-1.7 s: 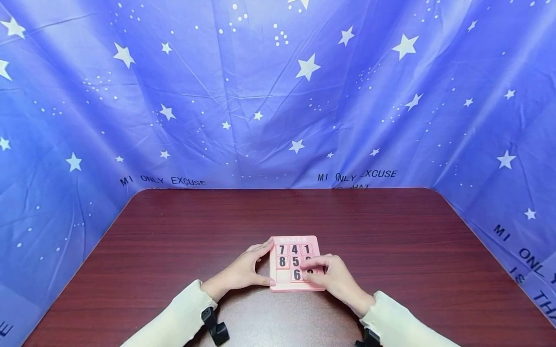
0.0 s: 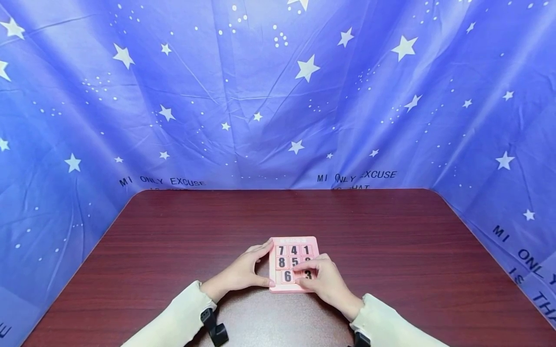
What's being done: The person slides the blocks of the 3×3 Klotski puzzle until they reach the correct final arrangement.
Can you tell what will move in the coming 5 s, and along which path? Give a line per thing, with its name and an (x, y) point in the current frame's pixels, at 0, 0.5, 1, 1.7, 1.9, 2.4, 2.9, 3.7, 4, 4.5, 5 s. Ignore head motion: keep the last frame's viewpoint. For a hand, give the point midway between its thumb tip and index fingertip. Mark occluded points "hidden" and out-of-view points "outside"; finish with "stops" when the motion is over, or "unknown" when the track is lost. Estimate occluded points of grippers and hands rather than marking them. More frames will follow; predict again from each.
pink number 3 tile: (308, 276) (308, 276) (308, 276) (308, 276) (308, 276) (308, 276) (308, 276) (308, 276) (305, 276) (298, 277) (296, 276)
right hand: (299, 279) (295, 279) (295, 277) (314, 275) (317, 276) (316, 276) (318, 276) (318, 278) (316, 278) (309, 279) (307, 279)

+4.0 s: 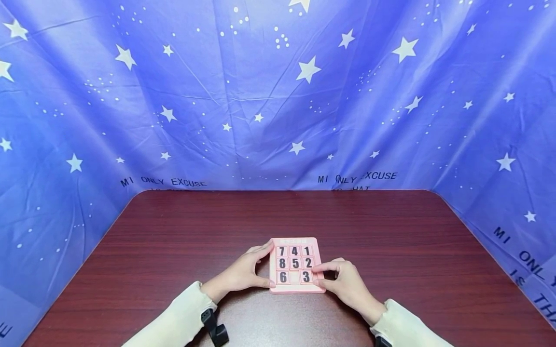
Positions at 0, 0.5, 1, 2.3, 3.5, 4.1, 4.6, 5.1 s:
pink number 2 tile: (308, 263) (308, 263) (308, 263) (308, 263) (309, 264) (309, 265) (309, 270) (310, 274)
right hand: (316, 279) (309, 280) (308, 280) (317, 264) (318, 265) (320, 267) (321, 272) (320, 276)

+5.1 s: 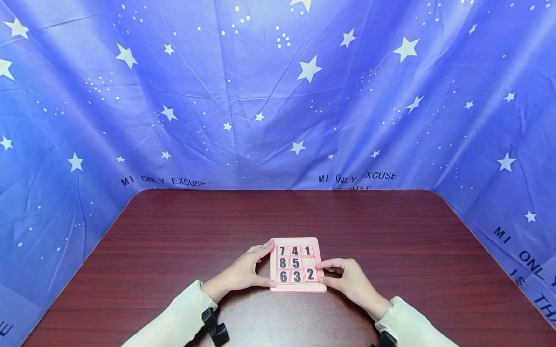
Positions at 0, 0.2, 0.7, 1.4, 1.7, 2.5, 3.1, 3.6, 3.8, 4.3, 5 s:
pink number 1 tile: (308, 251) (308, 251) (308, 251) (307, 251) (308, 251) (308, 256) (309, 264) stops
right hand: (321, 276) (321, 278) (320, 272) (317, 254) (317, 252) (317, 257) (318, 264) (314, 260) (308, 256) (299, 251) (295, 250)

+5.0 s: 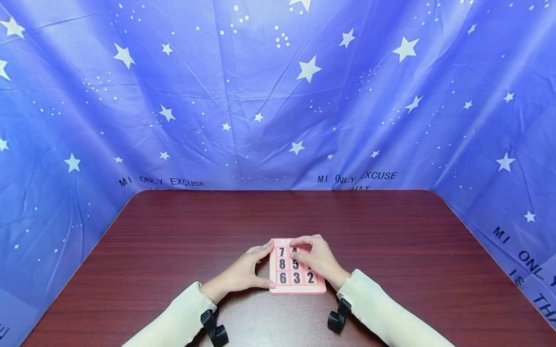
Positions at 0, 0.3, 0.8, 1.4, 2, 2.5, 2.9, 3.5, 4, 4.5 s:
pink number 4 tile: (295, 253) (295, 252) (295, 252) (295, 251) (295, 252) (299, 252) (306, 252) (307, 252) (307, 252) hidden
right hand: (294, 251) (293, 252) (293, 252) (293, 252) (294, 252) (300, 252) (306, 251) (312, 251) (298, 251) (285, 250)

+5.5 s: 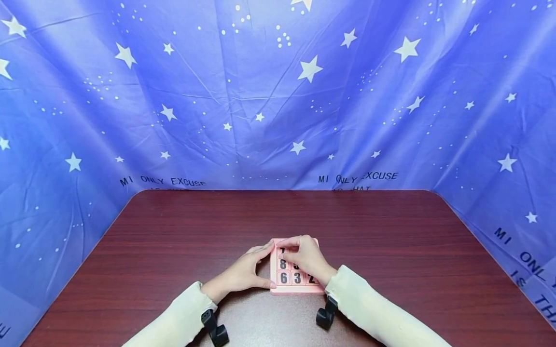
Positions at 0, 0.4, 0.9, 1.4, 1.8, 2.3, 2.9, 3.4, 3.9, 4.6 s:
pink number 7 tile: (282, 252) (283, 252) (282, 251) (282, 252) (284, 252) (288, 252) (295, 252) stops
right hand: (281, 251) (281, 251) (281, 251) (282, 251) (284, 251) (290, 252) (297, 252) (297, 251) (289, 261) (289, 264)

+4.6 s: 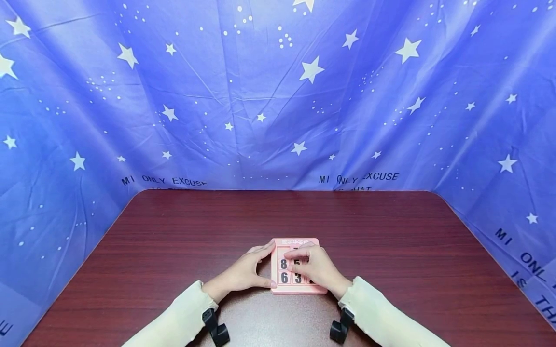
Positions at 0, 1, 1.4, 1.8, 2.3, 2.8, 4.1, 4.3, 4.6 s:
pink number 8 tile: (284, 264) (284, 264) (284, 264) (284, 263) (284, 259) (284, 254) stops
right hand: (290, 264) (290, 265) (291, 265) (291, 264) (291, 259) (290, 254) (292, 269) (292, 275) (291, 278)

